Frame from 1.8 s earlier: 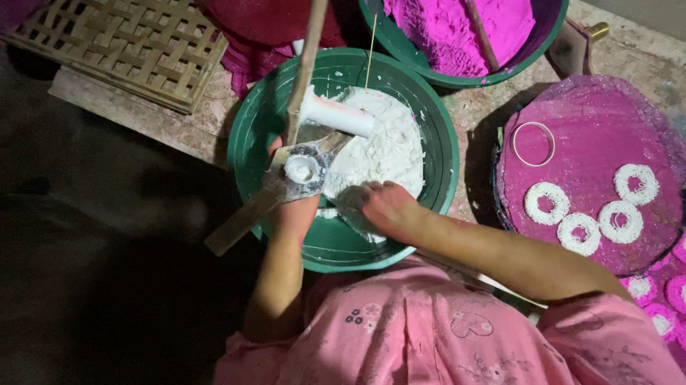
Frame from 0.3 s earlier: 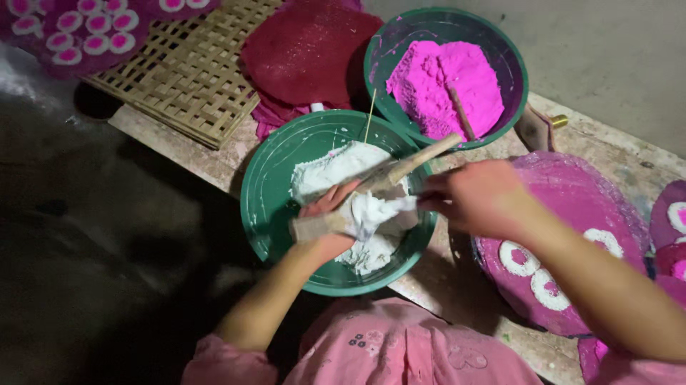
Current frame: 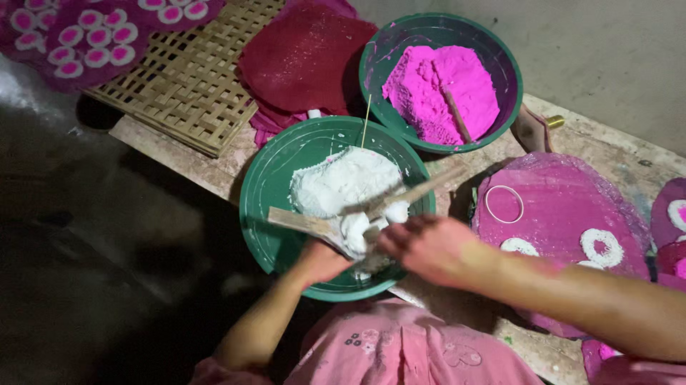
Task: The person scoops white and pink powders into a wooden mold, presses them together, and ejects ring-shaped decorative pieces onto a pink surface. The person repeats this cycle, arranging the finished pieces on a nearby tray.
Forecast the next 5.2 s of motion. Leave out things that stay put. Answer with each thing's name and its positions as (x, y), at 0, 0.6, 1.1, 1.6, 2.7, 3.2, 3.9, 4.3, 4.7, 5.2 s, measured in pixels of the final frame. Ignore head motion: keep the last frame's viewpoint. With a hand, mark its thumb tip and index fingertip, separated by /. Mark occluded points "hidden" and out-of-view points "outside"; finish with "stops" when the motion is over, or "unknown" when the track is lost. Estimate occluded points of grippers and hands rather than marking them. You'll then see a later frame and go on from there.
wooden dough press with brass nozzle: (354, 229) (351, 212) (336, 203) (309, 188) (389, 202) (516, 306) (664, 282) outside outside (581, 280)
thin white guide ring: (504, 204) (504, 204) (504, 204) (504, 204) (504, 204) (504, 204) (504, 204) (504, 204) (515, 242) (515, 242)
flat wooden spatula: (377, 227) (369, 213) (362, 201) (369, 180) hidden (337, 258) stops
round tray lined with pink mesh: (560, 230) (560, 230) (560, 230) (560, 230) (560, 230) (560, 230) (562, 244) (553, 251) (561, 243) (561, 243)
left hand: (363, 249)/(360, 218) (368, 228)/(360, 193) (362, 210)/(348, 159) (328, 184)/(308, 156) (377, 243)/(385, 242) (498, 324)/(512, 296) (543, 241)/(524, 192) (501, 249)/(481, 219) (522, 264)/(526, 257) (542, 195)/(575, 183)
right hand: (407, 254)/(381, 228) (383, 229)/(372, 212) (405, 222)/(409, 221) (399, 198)/(390, 176) (479, 210)/(447, 155) (617, 359)/(645, 344) (651, 363)/(614, 313) (672, 381)/(653, 339) (663, 370)/(645, 329) (632, 320)/(569, 322)

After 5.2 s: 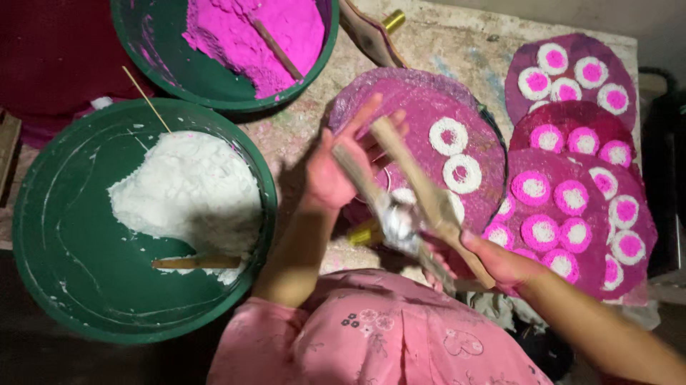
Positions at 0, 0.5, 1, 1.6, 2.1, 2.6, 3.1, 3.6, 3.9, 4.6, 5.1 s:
wooden dough press with brass nozzle: (413, 212) (396, 156) (394, 149) (381, 156) (446, 120) (559, 177) (596, 217) (472, 175) (443, 152) (441, 143) (464, 142)
thin white guide ring: (375, 180) (375, 180) (375, 180) (375, 180) (375, 180) (379, 168) (426, 170) (431, 171) stops
left hand: (332, 143)/(373, 110) (304, 115)/(310, 102) (310, 114)/(316, 108) (291, 116)/(303, 110) (357, 134)/(353, 104) (388, 196)/(378, 132) (435, 178)/(430, 130) (394, 86)/(430, 99) (353, 87)/(376, 104) (359, 78)/(377, 96) (385, 88)/(409, 94)
right hand: (471, 228)/(428, 243) (438, 158)/(438, 201) (421, 156)/(436, 188) (409, 163)/(419, 195) (483, 145)/(478, 168) (605, 221)/(525, 197) (626, 276)/(555, 238) (508, 186)/(493, 220) (474, 166)/(478, 191) (463, 161)/(474, 172) (492, 159)/(499, 172)

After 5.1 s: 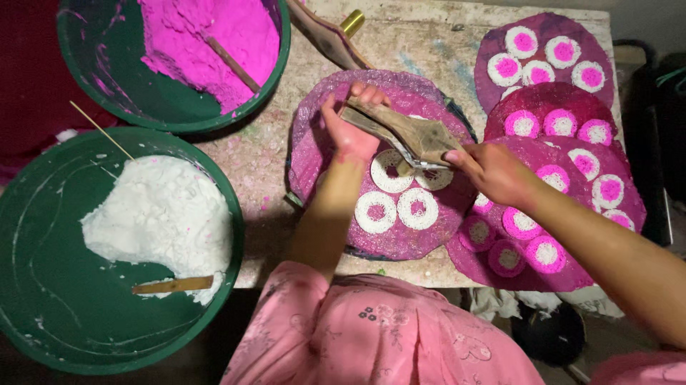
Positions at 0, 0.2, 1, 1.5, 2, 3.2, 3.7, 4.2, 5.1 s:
wooden dough press with brass nozzle: (421, 140) (435, 147) (515, 181) (540, 201) (510, 204) outside (46, 335) (14, 302) (32, 298)
thin white guide ring: (392, 171) (397, 175) (401, 173) (396, 173) (355, 138) (336, 135) stops
flat wooden spatula: (173, 286) (173, 286) (173, 286) (173, 286) (173, 286) (173, 286) (161, 283) (149, 281) (235, 264)
left hand: (337, 92)/(360, 96) (380, 122)/(409, 137) (396, 191)/(406, 167) (408, 199)/(393, 144) (393, 172)/(371, 110) outside (37, 374)/(78, 349) (50, 295)/(25, 279) (58, 290)/(11, 268)
right hand: (450, 155)/(462, 167) (461, 164)/(469, 178) (536, 216)/(495, 216) (558, 241)/(510, 236) (529, 231)/(486, 260) outside (153, 267)/(99, 252) (152, 293)/(142, 283) (187, 289)/(193, 282)

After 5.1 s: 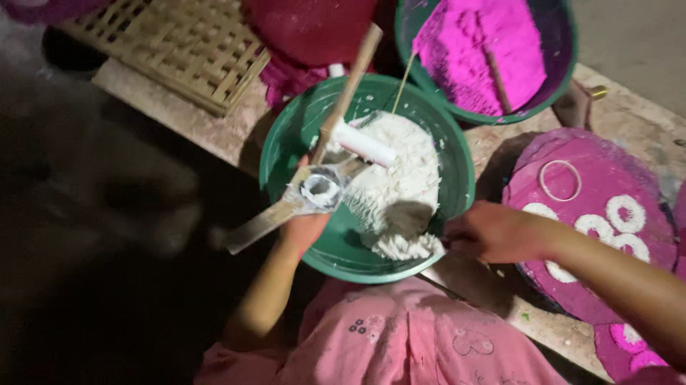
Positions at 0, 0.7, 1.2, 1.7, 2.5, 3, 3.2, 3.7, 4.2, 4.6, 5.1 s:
wooden dough press with brass nozzle: (318, 188) (402, 184) (405, 175) (393, 131) (641, 294) outside outside outside outside outside outside
thin white guide ring: (560, 180) (560, 180) (560, 180) (560, 180) (560, 180) (560, 180) (560, 180) (560, 180) (560, 180) (560, 228) (574, 233)
flat wooden spatula: (437, 244) (441, 200) (429, 179) (418, 159) (405, 225) stops
round tray lined with pink mesh: (587, 219) (587, 219) (587, 219) (587, 219) (587, 219) (587, 219) (587, 219) (589, 239) (573, 235) (611, 233) (611, 233)
left hand: (340, 193)/(317, 159) (409, 195)/(413, 162) (415, 181)/(425, 151) (397, 136)/(391, 92) (573, 309)/(578, 299) outside outside (580, 199)/(573, 165) (511, 234)/(503, 216) (544, 260)/(557, 241) (559, 252)/(564, 246)
right hand: (456, 247)/(451, 243) (501, 239)/(484, 208) (445, 198)/(439, 180) (444, 179)/(442, 154) outside outside outside outside/(668, 353) (666, 377)/(654, 339) (680, 363)/(663, 321) (667, 359)/(654, 325)

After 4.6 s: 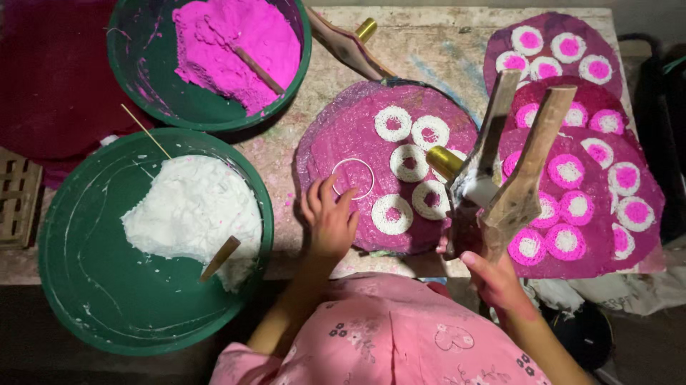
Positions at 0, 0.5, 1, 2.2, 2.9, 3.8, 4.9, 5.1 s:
wooden dough press with brass nozzle: (493, 198) (495, 198) (404, 176) (360, 147) (497, 131) (553, 185) (444, 180) (392, 189)
thin white guide ring: (353, 179) (369, 175) (355, 169) (355, 169) (365, 170) (347, 191) stops
left hand: (358, 215)/(354, 192) (369, 199)/(370, 191) (302, 118)/(335, 95) (281, 105)/(290, 106) (368, 193)/(365, 134) (324, 173)/(310, 151) (352, 174)/(341, 131) (279, 129)/(319, 124)
right hand: (466, 257)/(456, 220) (465, 255)/(460, 223) (449, 185)/(434, 219) (385, 160)/(398, 175) (539, 160)/(499, 181) (591, 232)/(525, 207) (480, 206)/(449, 216) (428, 188)/(428, 221)

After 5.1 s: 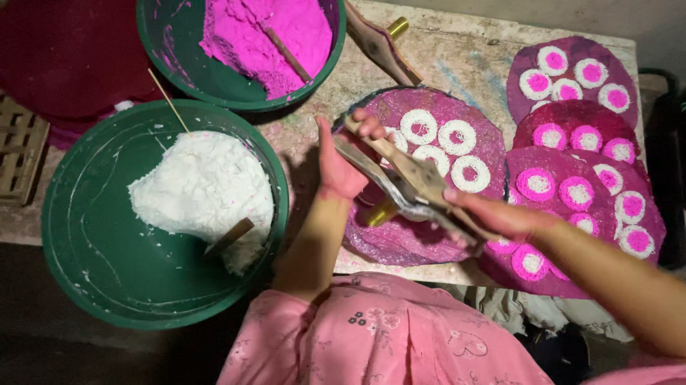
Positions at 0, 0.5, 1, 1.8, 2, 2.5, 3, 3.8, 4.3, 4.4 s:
wooden dough press with brass nozzle: (418, 190) (377, 171) (378, 155) (478, 130) (489, 147) (437, 131) (204, 164) (472, 40) stops
pink-stained wooden dough press: (378, 45) (378, 45) (378, 45) (378, 45) (378, 45) (378, 45) (378, 45) (378, 45) (390, 24) (393, 17)
thin white guide ring: (372, 190) (372, 190) (372, 190) (377, 184) (378, 183) (375, 182) (351, 216) (313, 229) stops
left hand: (317, 117)/(358, 117) (294, 127)/(309, 138) (296, 106)/(310, 121) (382, 192)/(366, 154) (376, 204)/(367, 165) (390, 207)/(368, 156) (365, 237)/(331, 199) (331, 236)/(312, 212) (324, 233)/(314, 215) (325, 238)/(318, 222)
right hand: (451, 193)/(444, 226) (404, 177)/(422, 198) (400, 168)/(413, 174) (510, 150)/(499, 176) (524, 177)/(490, 195) (470, 174)/(436, 177) (242, 173)/(262, 150) (466, 59)/(493, 42) (390, 48)/(408, 35) (395, 37)/(418, 21)

